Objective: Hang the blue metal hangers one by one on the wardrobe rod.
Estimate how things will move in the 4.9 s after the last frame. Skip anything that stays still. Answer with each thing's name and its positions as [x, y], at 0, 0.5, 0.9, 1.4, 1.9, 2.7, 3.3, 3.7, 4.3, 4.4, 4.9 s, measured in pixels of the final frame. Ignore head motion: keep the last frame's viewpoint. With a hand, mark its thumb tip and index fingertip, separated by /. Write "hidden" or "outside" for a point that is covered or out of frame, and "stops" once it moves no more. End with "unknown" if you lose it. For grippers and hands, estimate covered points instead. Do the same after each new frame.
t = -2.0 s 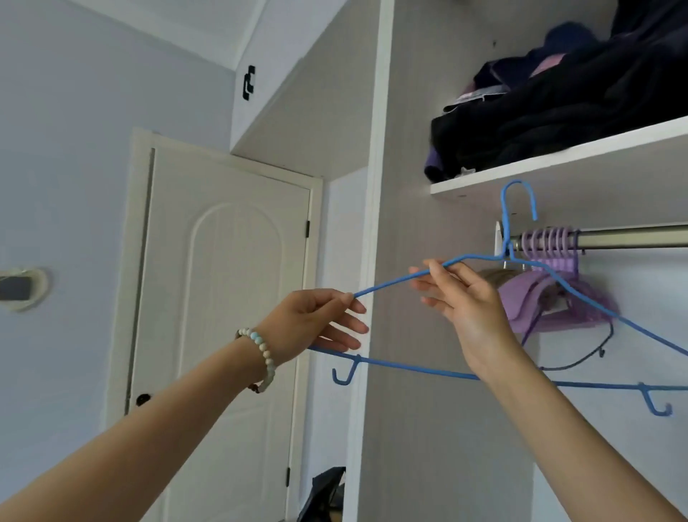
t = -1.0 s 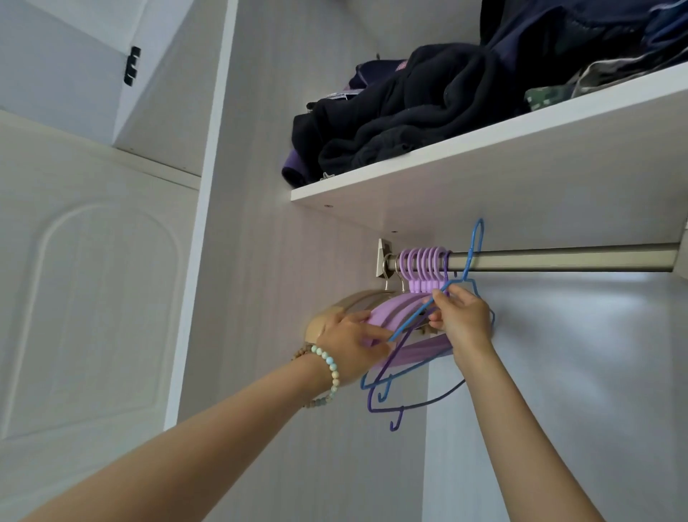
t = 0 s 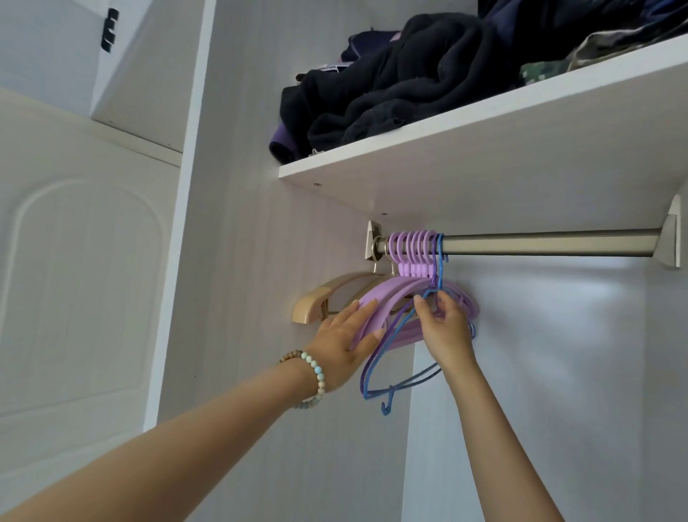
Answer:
blue metal hanger with side hooks: hidden hidden hidden hidden hidden hidden hidden hidden hidden outside [390, 345]
left hand: [379, 330]/[376, 296] [75, 328]/[100, 273] unknown
right hand: [417, 295]/[425, 291] [180, 274]/[206, 237] unknown

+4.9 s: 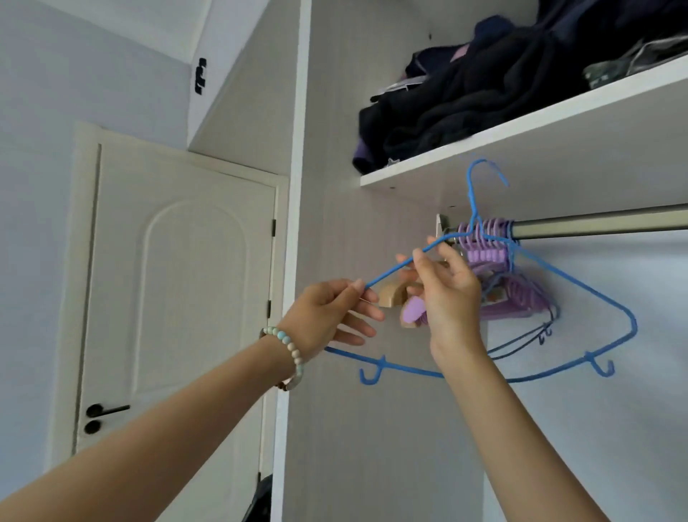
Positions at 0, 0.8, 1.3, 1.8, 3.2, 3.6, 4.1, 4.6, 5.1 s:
blue metal hanger with side hooks: [482, 307] [529, 312] [508, 322] [498, 315] stops
left hand: [361, 280]/[377, 304] [457, 295]/[447, 275] [437, 302]/[425, 284] [111, 348]/[123, 301] unknown
right hand: [418, 249]/[425, 238] [512, 278]/[503, 274] [479, 284]/[496, 273] [181, 312]/[207, 273] unknown

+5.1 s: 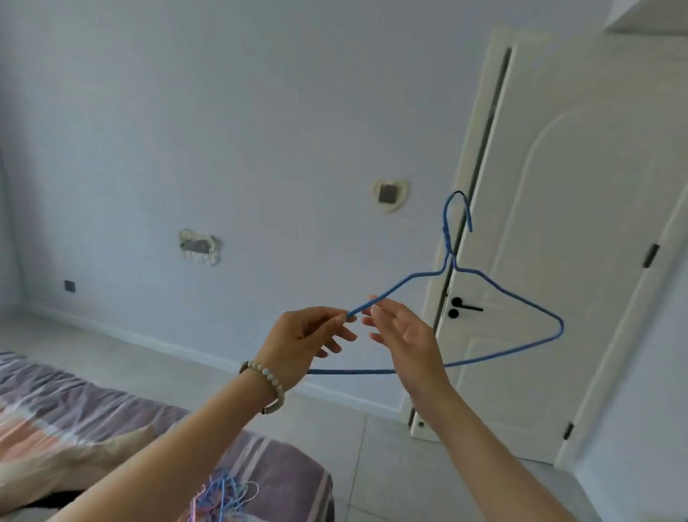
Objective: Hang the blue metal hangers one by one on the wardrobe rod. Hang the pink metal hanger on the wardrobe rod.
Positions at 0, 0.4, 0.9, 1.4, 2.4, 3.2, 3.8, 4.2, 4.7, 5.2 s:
plain blue metal hanger: [446, 321] outside hidden hidden hidden hidden hidden hidden hidden hidden
pink metal hanger: [196, 506] [196, 506] [196, 506] [196, 506] [196, 506] [196, 506] [196, 506] [196, 506] outside outside
left hand: [342, 316]/[356, 318] outside unknown
right hand: [375, 305]/[367, 295] outside unknown

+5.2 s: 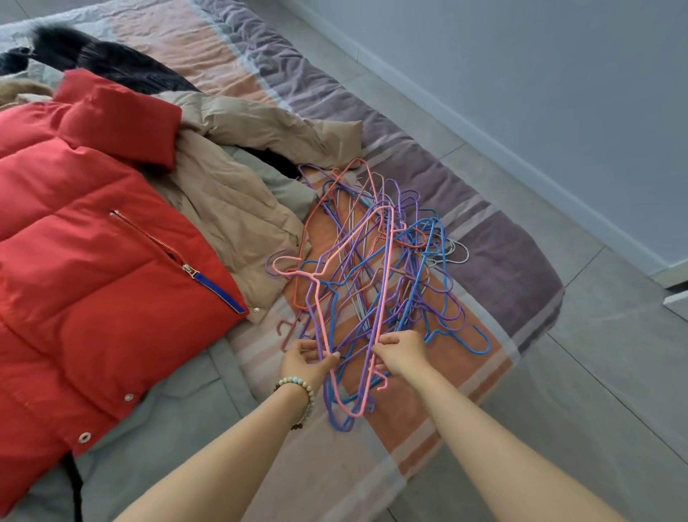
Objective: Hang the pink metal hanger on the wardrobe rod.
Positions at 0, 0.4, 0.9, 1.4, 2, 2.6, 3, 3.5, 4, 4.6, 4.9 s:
pink metal hanger: [350, 301] [360, 273] outside hidden hidden hidden hidden hidden hidden hidden hidden
left hand: [339, 353]/[319, 348] [341, 340]/[336, 341] [446, 130]/[472, 173] unknown
right hand: [372, 351]/[369, 352] [363, 344]/[363, 338] [526, 208]/[516, 218] unknown

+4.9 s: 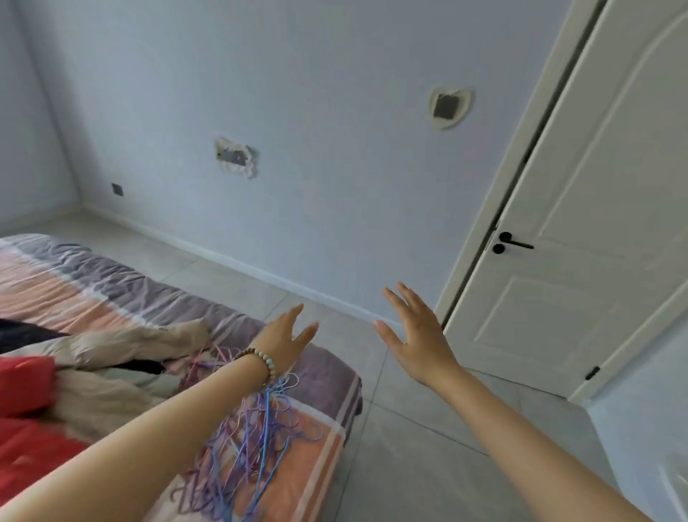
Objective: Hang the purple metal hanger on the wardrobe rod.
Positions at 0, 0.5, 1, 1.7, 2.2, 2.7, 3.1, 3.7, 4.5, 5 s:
purple metal hanger: [237, 457] [237, 457] [225, 441] [219, 421] [288, 292] outside hidden hidden hidden hidden
left hand: [316, 323]/[301, 302] [190, 440]/[168, 442] [209, 479]/[196, 489] [187, 450]/[192, 454] [244, 313]/[248, 319] [531, 187]/[533, 209] outside unknown
right hand: [375, 319]/[383, 285] [244, 420]/[253, 395] [239, 464]/[249, 451] [231, 446]/[232, 440] [280, 317]/[281, 330] [581, 160]/[563, 161] unknown

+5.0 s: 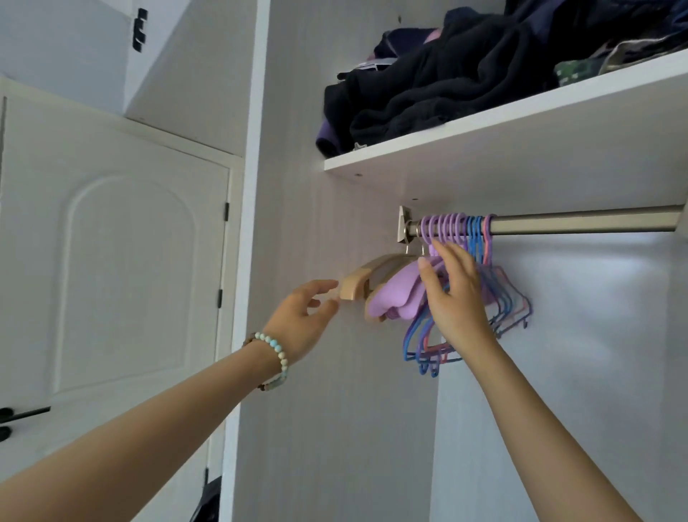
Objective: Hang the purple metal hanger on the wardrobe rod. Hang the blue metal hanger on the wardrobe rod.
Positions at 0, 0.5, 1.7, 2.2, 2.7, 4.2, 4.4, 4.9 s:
blue metal hanger with side hooks: hidden hidden hidden hidden hidden [194, 346] [395, 325] [520, 288]
left hand: [336, 292]/[340, 279] outside unknown
right hand: [421, 260]/[432, 239] outside unknown

